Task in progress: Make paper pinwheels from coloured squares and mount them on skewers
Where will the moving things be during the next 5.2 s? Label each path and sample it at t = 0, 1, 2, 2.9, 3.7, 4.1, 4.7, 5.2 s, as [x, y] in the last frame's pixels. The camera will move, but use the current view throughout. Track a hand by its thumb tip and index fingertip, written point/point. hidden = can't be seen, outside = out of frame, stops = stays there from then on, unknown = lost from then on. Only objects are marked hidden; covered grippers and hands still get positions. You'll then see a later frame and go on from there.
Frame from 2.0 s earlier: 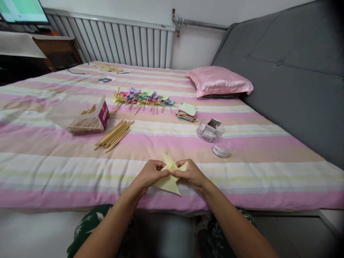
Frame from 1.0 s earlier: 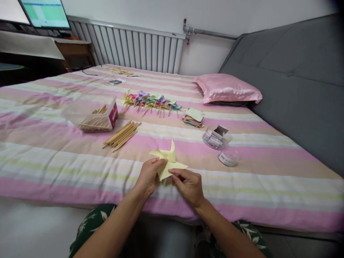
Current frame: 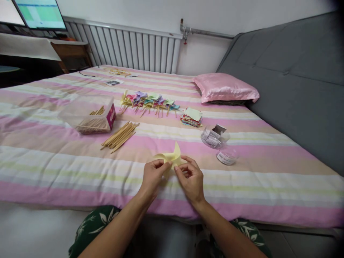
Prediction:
yellow paper pinwheel: [171, 160] [172, 158] [162, 153] stops
left hand: [172, 162]/[169, 170] [175, 163]/[174, 167] [162, 154]/[159, 157] [162, 157]/[160, 161] stops
right hand: [176, 167]/[177, 171] [176, 166]/[177, 169] [212, 151]/[218, 143] [221, 159]/[222, 159] [220, 159]/[221, 159] [220, 159]/[221, 160] [220, 158]/[222, 160] [222, 155]/[223, 158]

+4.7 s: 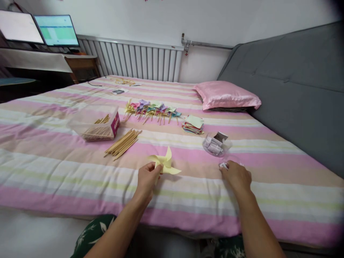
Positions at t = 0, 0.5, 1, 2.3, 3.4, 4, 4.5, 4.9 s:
yellow paper pinwheel: [164, 163] [164, 162] [164, 162] [160, 161] [162, 160] [162, 161] [165, 162] [173, 164]
left hand: [164, 164]/[163, 169] [164, 164]/[162, 169] [163, 164]/[162, 168] [159, 162]/[158, 166] [162, 162]/[159, 165] [162, 162]/[160, 166] [165, 163]/[163, 168] [174, 168]/[171, 173]
right hand: [223, 167]/[225, 169] [225, 164]/[226, 167] [224, 164]/[227, 168] [225, 164]/[227, 165] [186, 169]/[184, 163] [186, 170]/[181, 170] [187, 166]/[185, 166] [181, 173]/[180, 173]

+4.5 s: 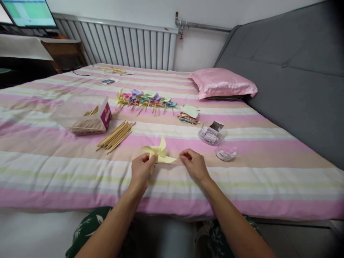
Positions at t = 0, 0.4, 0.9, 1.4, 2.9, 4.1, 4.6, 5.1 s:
yellow paper pinwheel: [159, 153] [166, 155] [169, 156] [170, 157] [174, 159] stops
left hand: [159, 155]/[156, 159] [168, 159]/[166, 164] [171, 161]/[168, 169] [173, 163]/[169, 168] [173, 164]/[169, 171] [173, 165]/[172, 167] [173, 166]/[173, 166] [176, 166]/[174, 169]
right hand: [182, 156]/[179, 156] [174, 164]/[174, 164] [173, 165]/[172, 164] [173, 164]/[172, 164] [173, 165]/[171, 163] stops

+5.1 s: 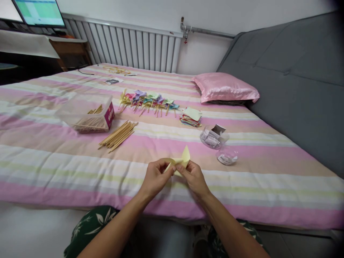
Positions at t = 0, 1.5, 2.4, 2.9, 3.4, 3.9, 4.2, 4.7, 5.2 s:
yellow paper pinwheel: [178, 161] [177, 165] [181, 162] [181, 163] [181, 162] [181, 163] [181, 163] [188, 159] [205, 160]
wooden skewer: hidden hidden hidden hidden hidden hidden hidden [159, 141] [186, 154]
left hand: [178, 167]/[176, 170] [177, 168]/[173, 172] [129, 144]/[128, 141] [120, 141]/[120, 143] [116, 138]/[115, 136] [115, 140]/[115, 141] [115, 140]/[114, 141] [150, 148]/[149, 148] [174, 162]/[172, 162]
right hand: [177, 165]/[174, 162] [176, 169]/[176, 163] [181, 164]/[179, 161] [182, 164]/[180, 160] [181, 164]/[180, 161] [181, 165]/[179, 161] [181, 164]/[179, 161] [188, 160]/[187, 157] [206, 159]/[203, 159]

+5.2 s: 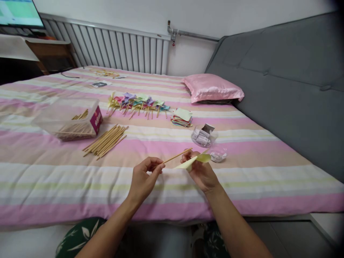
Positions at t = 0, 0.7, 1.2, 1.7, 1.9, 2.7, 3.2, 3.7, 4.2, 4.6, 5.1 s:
yellow paper pinwheel: [193, 161] [187, 169] [187, 168] [188, 169] [188, 170] [188, 170] [188, 170] [189, 167] [189, 161] [188, 157] [187, 153]
wooden skewer: [176, 156] [179, 160] [179, 160] [179, 162] [179, 162] [180, 163] [180, 163] [177, 162] stops
left hand: [164, 165]/[162, 165] [162, 164]/[162, 163] [162, 164]/[162, 164] [163, 164]/[162, 164] [163, 164]/[162, 164] [162, 165]/[161, 164] [163, 165]/[162, 164] [161, 164]/[160, 164] [162, 165]/[162, 165] [164, 167]/[163, 166] [167, 171]/[170, 172]
right hand: [193, 160]/[192, 160] [189, 166]/[188, 165] [187, 168]/[187, 165] [187, 169]/[189, 166] [186, 171]/[189, 167] [187, 171]/[190, 168] [187, 171]/[189, 168] [187, 169]/[193, 155] [189, 163]/[188, 156] [189, 158]/[189, 154] [188, 155]/[188, 152]

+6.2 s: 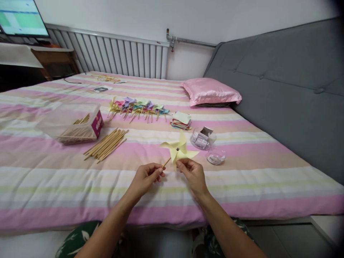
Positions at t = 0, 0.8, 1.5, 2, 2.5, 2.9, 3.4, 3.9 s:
yellow paper pinwheel: [178, 150] [182, 159] [182, 159] [175, 151] stops
small metal pin: [177, 149] [182, 159] [182, 160] [175, 151] stops
left hand: [165, 169]/[166, 169] [163, 173]/[165, 176] [163, 174]/[165, 177] [159, 167]/[160, 168] stops
right hand: [178, 163]/[177, 162] [184, 159]/[184, 156] [184, 159]/[183, 157] [189, 155]/[188, 155] [187, 157]/[186, 157] [183, 159]/[183, 159] [184, 159]/[183, 158] [185, 158]/[185, 156]

